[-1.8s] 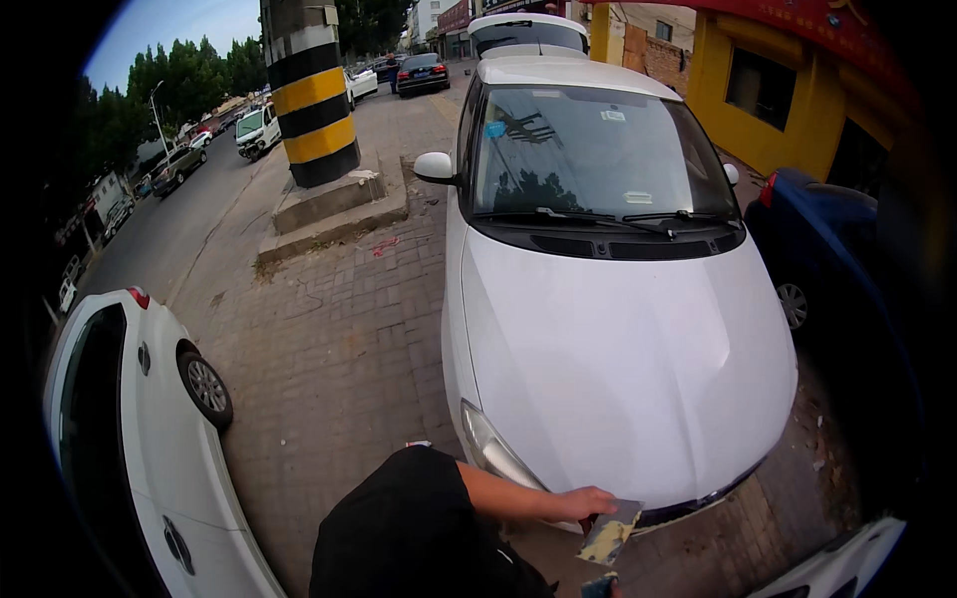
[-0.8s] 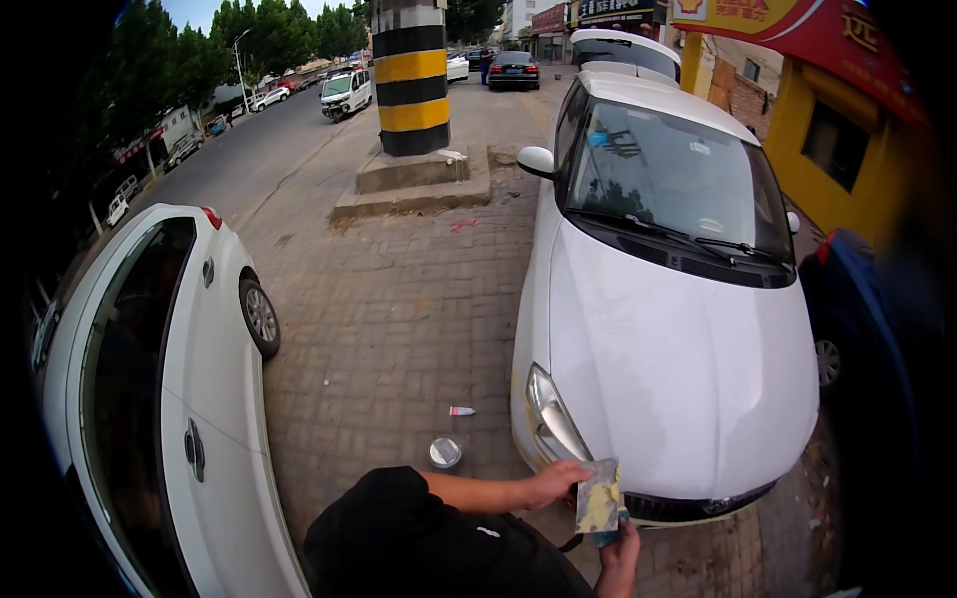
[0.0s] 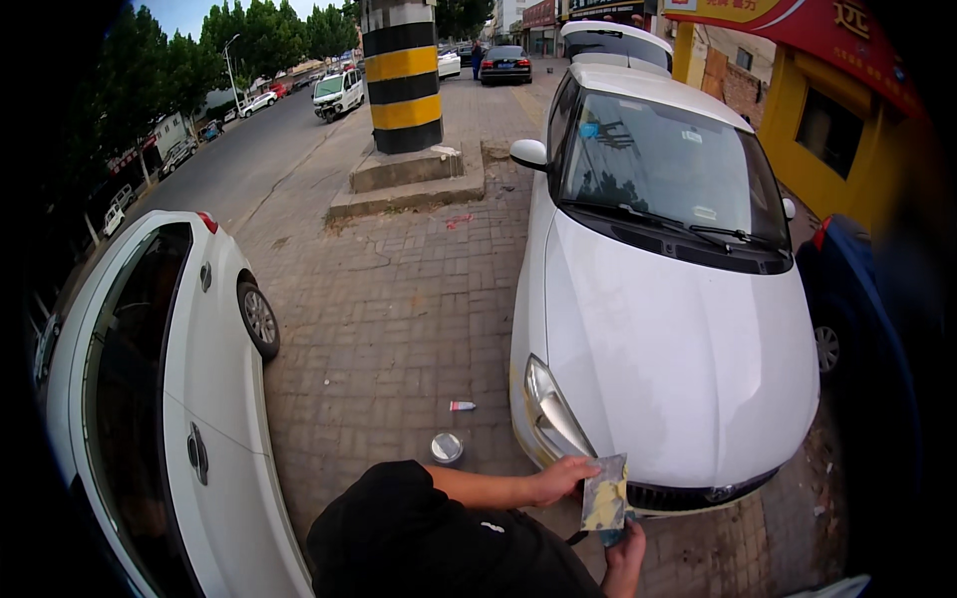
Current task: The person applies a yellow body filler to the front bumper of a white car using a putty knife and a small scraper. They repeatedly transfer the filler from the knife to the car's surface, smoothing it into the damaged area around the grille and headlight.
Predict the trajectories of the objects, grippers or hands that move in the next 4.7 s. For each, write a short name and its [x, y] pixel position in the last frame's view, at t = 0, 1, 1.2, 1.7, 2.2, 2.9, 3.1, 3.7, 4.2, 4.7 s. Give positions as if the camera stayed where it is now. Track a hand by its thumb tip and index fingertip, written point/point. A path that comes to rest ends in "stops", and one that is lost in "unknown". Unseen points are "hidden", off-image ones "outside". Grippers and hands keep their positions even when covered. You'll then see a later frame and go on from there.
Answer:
metal putty knife with yellow filler: [604, 493] [612, 518] [611, 520] [609, 516] [606, 516] [603, 518] [603, 519] [598, 521] stops
small teal scraper: [613, 534] [618, 554] [615, 556] [618, 550] [614, 550] [612, 553] stops
left hand: [597, 468]/[606, 473] [609, 490]/[618, 495] [610, 492]/[617, 497] [607, 488]/[616, 493] [603, 487]/[612, 492] [599, 490]/[609, 495] [599, 491]/[610, 496] [596, 494]/[606, 498] stops
right hand: [628, 520]/[622, 507] [633, 535]/[627, 523] [632, 539]/[627, 527] [634, 535]/[627, 523] [631, 535]/[624, 523] [629, 537]/[623, 525] stops

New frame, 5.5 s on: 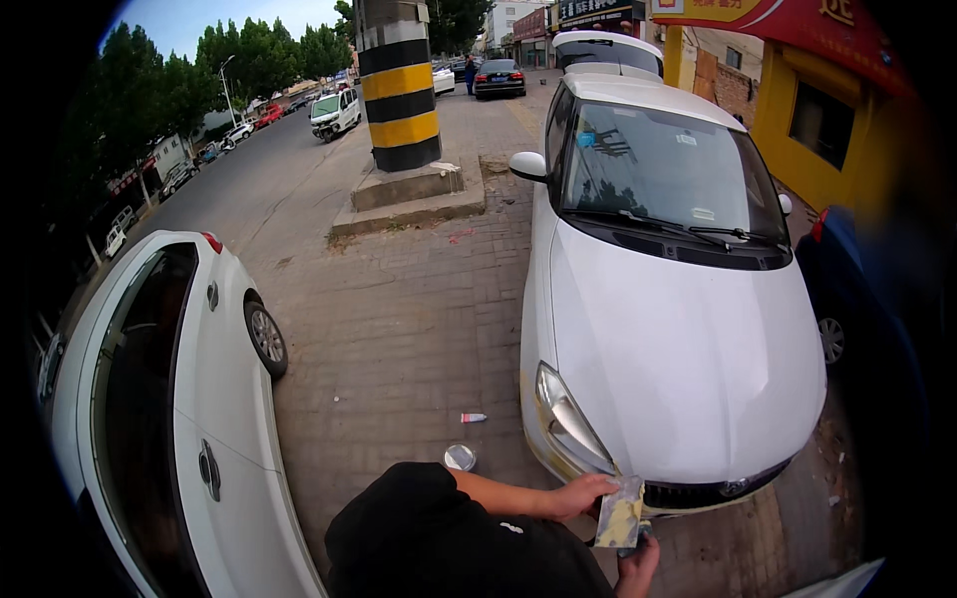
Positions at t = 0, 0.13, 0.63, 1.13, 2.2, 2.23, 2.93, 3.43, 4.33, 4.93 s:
metal putty knife with yellow filler: [621, 513] [616, 514] [619, 517] [627, 466] [657, 432] [657, 430] [656, 427] [684, 441] [707, 477] [704, 478]
small teal scraper: [632, 544] [626, 547] [631, 548] [670, 527] [665, 443] [667, 441] [646, 431] [592, 517] [617, 506] [616, 512]
left hand: [612, 485]/[621, 489] [617, 487]/[626, 491] [616, 489]/[623, 495] [608, 460]/[616, 463] [642, 427]/[653, 422] [643, 426]/[654, 421] [644, 413]/[653, 414] [685, 427]/[682, 432] [711, 463]/[716, 464] [712, 462]/[714, 465]
right hand: [644, 531]/[637, 521] [644, 533]/[637, 522] [645, 536]/[638, 525] [683, 524]/[686, 516] [665, 459]/[678, 441] [666, 457]/[680, 439] [644, 447]/[656, 436] [597, 517]/[597, 518] [618, 504]/[620, 506] [617, 509]/[620, 511]

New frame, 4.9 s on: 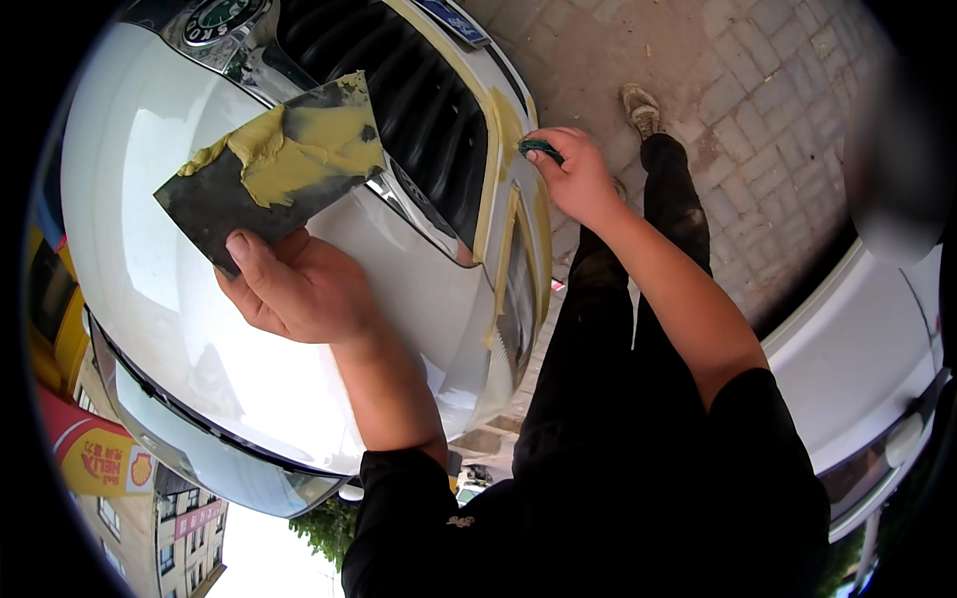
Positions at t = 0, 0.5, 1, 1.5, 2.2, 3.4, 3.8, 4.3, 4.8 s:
metal putty knife with yellow filler: [274, 169] [287, 162] [343, 149] [353, 152] [305, 150] [325, 150] stops
small teal scraper: [540, 149] [565, 139] [443, 122] [405, 144] [542, 136] [545, 141] [546, 137] [537, 135] [528, 136]
left hand: [225, 256]/[223, 212] [240, 238]/[239, 196] [298, 214]/[300, 168] [313, 214]/[316, 165] [246, 234]/[245, 187] [265, 222]/[260, 178] [266, 223]/[262, 178] [270, 219]/[267, 174] [274, 222]/[269, 180]
right hand: [534, 154]/[530, 142] [562, 139]/[560, 128] [469, 132]/[442, 100] [450, 149]/[421, 118] [536, 142]/[538, 130] [541, 150]/[537, 140] [541, 152]/[537, 143] [533, 139]/[531, 130] [529, 142]/[528, 132]

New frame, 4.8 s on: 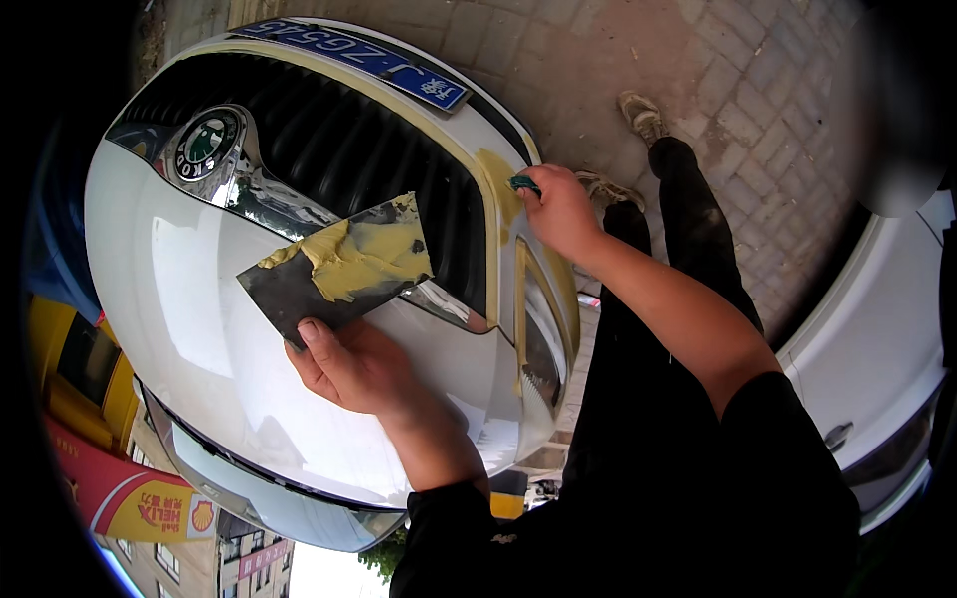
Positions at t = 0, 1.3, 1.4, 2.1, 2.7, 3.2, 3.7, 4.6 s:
metal putty knife with yellow filler: [338, 266] [474, 305] [496, 322] [578, 347] [647, 250] [668, 230] [667, 236] [672, 242]
small teal scraper: [525, 185] [575, 292] [583, 316] [633, 379] [581, 143] [536, 142] [544, 144] [524, 140]
left hand: [305, 336]/[292, 300] [483, 357]/[451, 316] [509, 368]/[474, 333] [572, 365]/[560, 358] [626, 258]/[632, 250] [656, 239]/[662, 227] [654, 246]/[661, 233] [660, 252]/[664, 240]
right hand: [526, 192]/[524, 181] [548, 298]/[531, 261] [554, 320]/[533, 283] [625, 375]/[607, 346] [581, 148]/[573, 140] [542, 141]/[529, 136] [548, 146]/[536, 142] [539, 137]/[524, 137]

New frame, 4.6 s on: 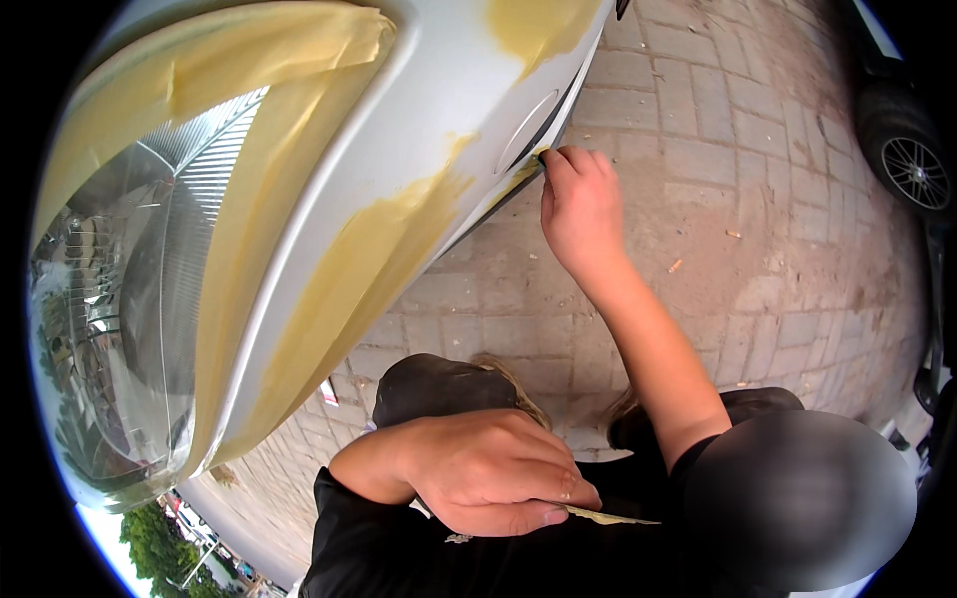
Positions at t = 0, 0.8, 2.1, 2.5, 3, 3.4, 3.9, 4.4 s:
small teal scraper: [543, 160] [506, 195] hidden hidden [577, 193] [568, 176] [539, 153] [548, 163]
left hand: [559, 510]/[588, 499] [564, 499]/[598, 490] [563, 513]/[600, 503] [579, 514]/[614, 503] [588, 508]/[618, 494] [578, 514]/[608, 501] [555, 519]/[583, 507] [553, 513]/[582, 498]
right hand: [556, 182]/[548, 158] [524, 213]/[510, 191] [534, 183]/[533, 178] [528, 196]/[526, 192] [578, 201]/[567, 188] [559, 180]/[562, 165] [555, 173]/[545, 154] [539, 191]/[525, 167]

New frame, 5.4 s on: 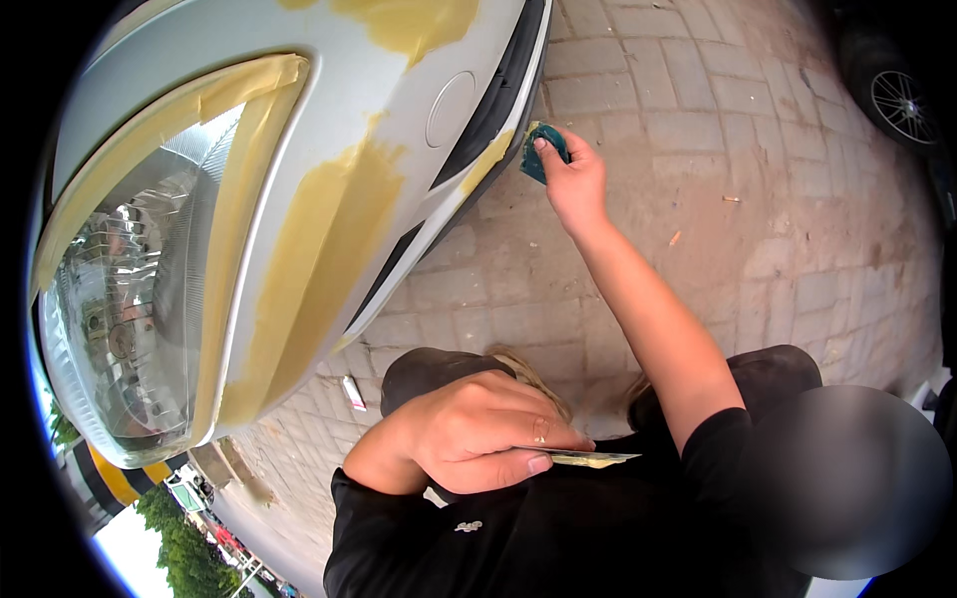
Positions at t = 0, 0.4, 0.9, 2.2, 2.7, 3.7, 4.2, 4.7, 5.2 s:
metal putty knife with yellow filler: [577, 456] [558, 449] [557, 454] [562, 454] [587, 451] [570, 372] [570, 344] [527, 343] [534, 352]
small teal scraper: [543, 151] [541, 149] [536, 136] [485, 201] [561, 155] [569, 142] [566, 69] [516, 69] [550, 77]
left hand: [545, 455]/[571, 443] [532, 450]/[564, 432] [529, 454]/[565, 437] [539, 460]/[556, 439] [556, 454]/[577, 436] [503, 361]/[537, 338] [497, 331]/[535, 299] [454, 334]/[489, 302] [461, 344]/[495, 313]
right hand: [539, 142]/[538, 135] [540, 137]/[543, 127] [534, 148]/[538, 128] [489, 208]/[487, 194] [552, 159]/[556, 152] [560, 144]/[565, 141] [553, 86]/[553, 76] [510, 82]/[511, 61] [545, 88]/[548, 65]

